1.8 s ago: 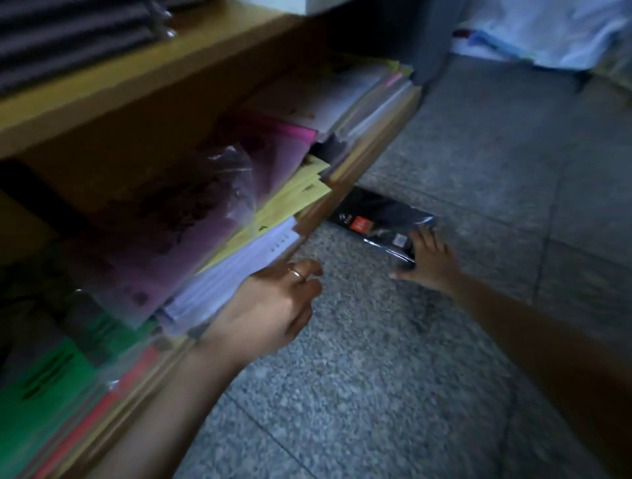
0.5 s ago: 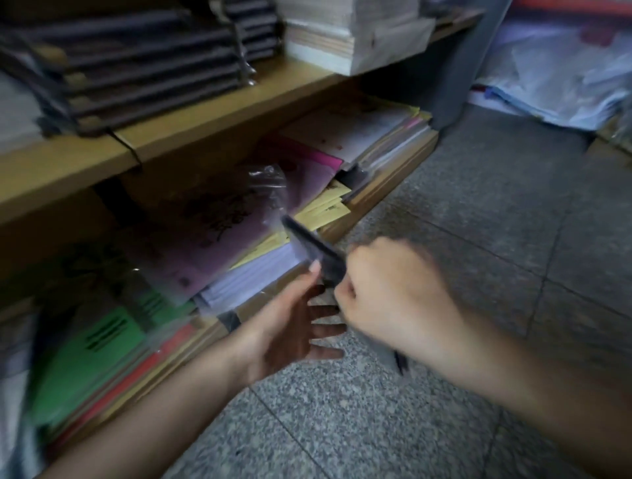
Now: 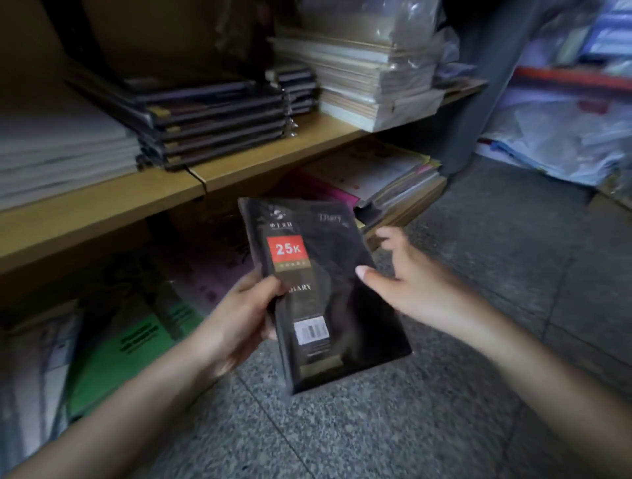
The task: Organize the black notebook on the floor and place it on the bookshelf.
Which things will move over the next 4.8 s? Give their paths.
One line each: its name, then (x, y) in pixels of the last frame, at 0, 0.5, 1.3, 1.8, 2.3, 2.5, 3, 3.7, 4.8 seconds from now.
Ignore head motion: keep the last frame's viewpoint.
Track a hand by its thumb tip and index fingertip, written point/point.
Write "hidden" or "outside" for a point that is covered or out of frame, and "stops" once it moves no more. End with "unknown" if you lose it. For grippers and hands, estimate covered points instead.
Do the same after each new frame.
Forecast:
black diary notebook: (322, 288) (213, 91) (172, 63) (166, 58) stops
left hand: (293, 284)/(315, 275) (142, 43)/(151, 20) (167, 82)/(103, 45) (147, 79)/(92, 39) (148, 73)/(93, 37) (151, 77)/(95, 39) (127, 58)/(107, 58) (184, 144)/(137, 95) (169, 120)/(157, 140)
right hand: (353, 261)/(371, 225) (303, 119)/(306, 82) (213, 67)/(223, 57) (228, 71)/(224, 51) (234, 64)/(223, 52) (245, 68)/(227, 46) (224, 64)/(229, 35) (247, 143)/(257, 82) (270, 113)/(279, 80)

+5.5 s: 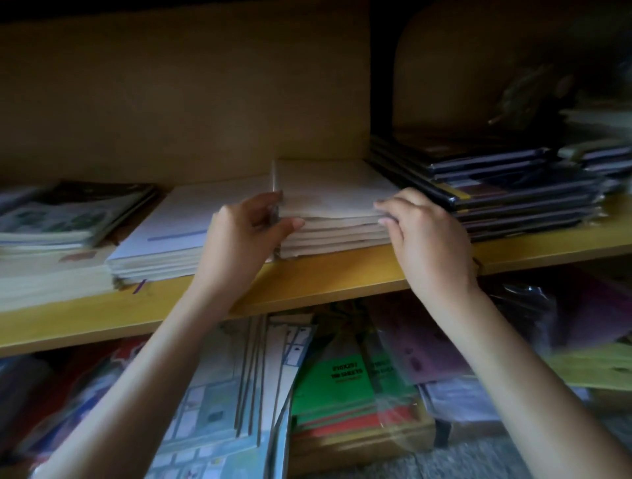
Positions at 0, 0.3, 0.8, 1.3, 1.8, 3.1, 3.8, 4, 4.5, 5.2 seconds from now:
left hand: (300, 218)/(281, 189) (303, 214)/(286, 183) (303, 237)/(280, 183) (306, 248)/(284, 189) (300, 238)/(269, 196) (280, 273)/(304, 259) (265, 276)/(286, 279) (270, 271)/(289, 279) (180, 258)/(189, 232) (121, 261)/(120, 235)
right hand: (384, 217)/(378, 204) (387, 210)/(392, 212) (364, 234)/(379, 208) (364, 229)/(379, 196) (373, 238)/(381, 204) (382, 238)/(380, 230) (349, 252)/(345, 255) (342, 247)/(337, 253) (252, 254)/(257, 226) (240, 251)/(257, 227)

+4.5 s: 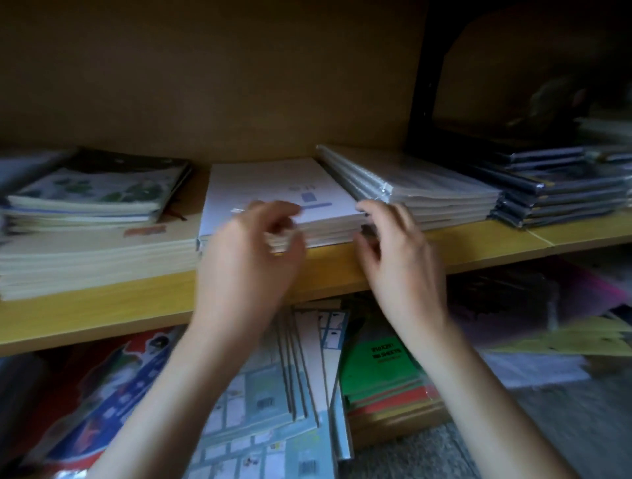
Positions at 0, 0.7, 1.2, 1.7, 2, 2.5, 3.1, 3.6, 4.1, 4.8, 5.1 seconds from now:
stack of tan notebooks: (99, 255) (99, 255) (99, 255) (99, 255) (99, 255) (99, 255) (107, 245) (85, 249) (53, 258) outside outside
left hand: (300, 231)/(304, 204) (217, 234)/(209, 206) (222, 236)/(213, 204) (230, 256)/(210, 209) (217, 244)/(194, 240) (68, 282)/(29, 228) (30, 271)/(8, 242) (25, 260)/(5, 244) (16, 254)/outside (9, 263)/outside outside
right hand: (357, 231)/(360, 203) (338, 228)/(352, 205) (306, 236)/(320, 190) (302, 233)/(310, 208) (327, 227)/(342, 199) (182, 265)/(188, 218) (151, 253)/(167, 224) (163, 244)/(162, 232) (170, 245)/(165, 238) (181, 240)/(161, 246) (122, 230)/(128, 200)

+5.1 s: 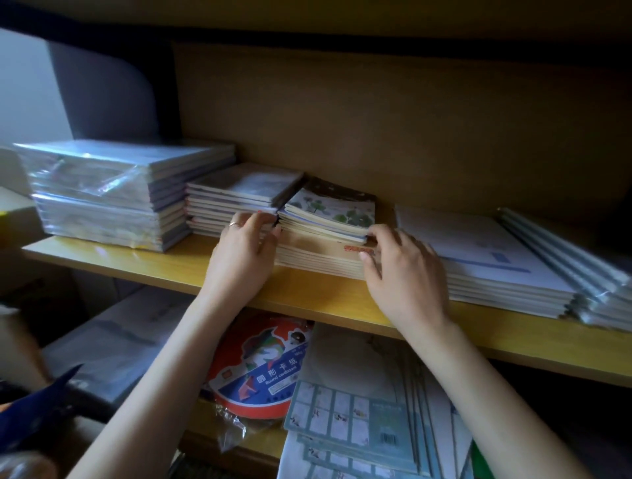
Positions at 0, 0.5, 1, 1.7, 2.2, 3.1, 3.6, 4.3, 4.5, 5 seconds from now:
stack of tree-patterned notebooks: (331, 209) (328, 208) (333, 208) (349, 213) (346, 212) (349, 211) (349, 215) (347, 211) (347, 212) (350, 215)
left hand: (275, 229)/(272, 217) (299, 242)/(277, 214) (291, 236)/(280, 216) (316, 228)/(303, 216) (322, 233)/(304, 211) (324, 226)/(306, 206) (315, 228)/(301, 213) (315, 230)/(298, 212) (315, 229)/(301, 211) (308, 222)/(302, 203)
right hand: (361, 249)/(368, 228) (366, 228)/(353, 204) (380, 227)/(365, 219) (390, 232)/(392, 214) (371, 232)/(380, 224) (373, 232)/(382, 211) (376, 240)/(382, 222) (388, 240)/(380, 225) (387, 240)/(378, 224) (371, 243)/(379, 222)

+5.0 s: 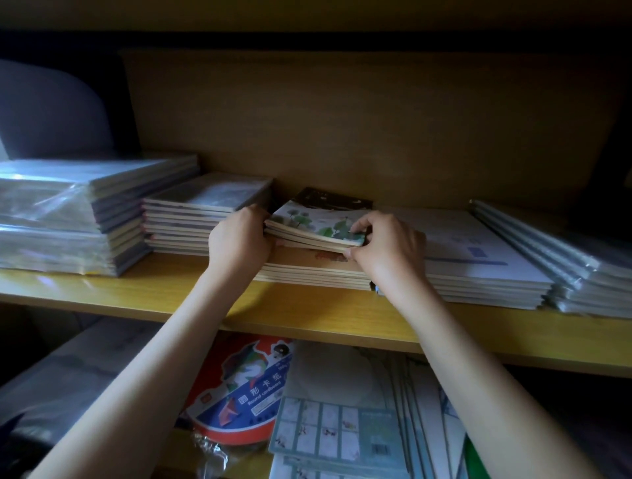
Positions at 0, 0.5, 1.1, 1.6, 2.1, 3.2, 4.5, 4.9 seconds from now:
stack of tree-patterned notebooks: (320, 220) (322, 216) (324, 217) (322, 217) (322, 217) (307, 214) stops
left hand: (276, 230)/(268, 211) (287, 231)/(271, 201) (286, 225)/(287, 205) (286, 229)/(282, 207) (291, 237)/(280, 209) (193, 248)/(195, 234) (180, 262)/(181, 224) (198, 249)/(181, 222)
right hand: (343, 247)/(350, 225) (345, 244)/(348, 223) (349, 240)/(353, 217) (348, 242)/(351, 212) (348, 258)/(339, 231) (307, 254)/(295, 223) (245, 238)/(230, 222) (238, 251)/(226, 232)

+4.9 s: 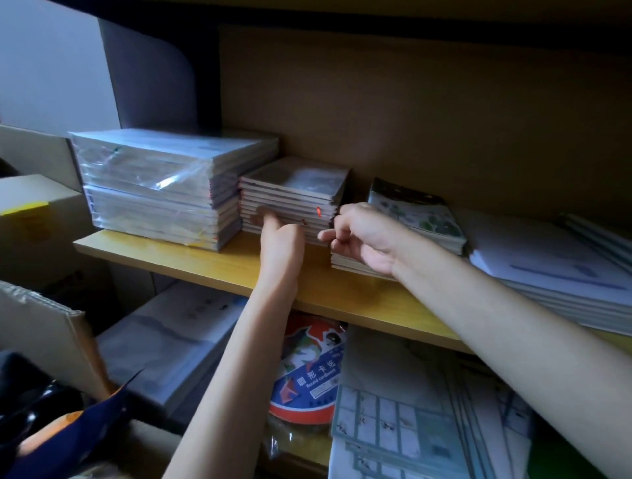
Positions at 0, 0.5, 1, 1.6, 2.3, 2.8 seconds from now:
left hand: (297, 234)/(276, 204) (303, 231)/(273, 197) (320, 230)/(289, 187) (292, 233)/(275, 212) (299, 242)/(308, 228) (265, 185)/(254, 168)
right hand: (338, 241)/(332, 221) (339, 232)/(324, 214) (354, 231)/(336, 201) (321, 216)/(317, 219) (348, 232)/(329, 231) (329, 213)/(315, 211)

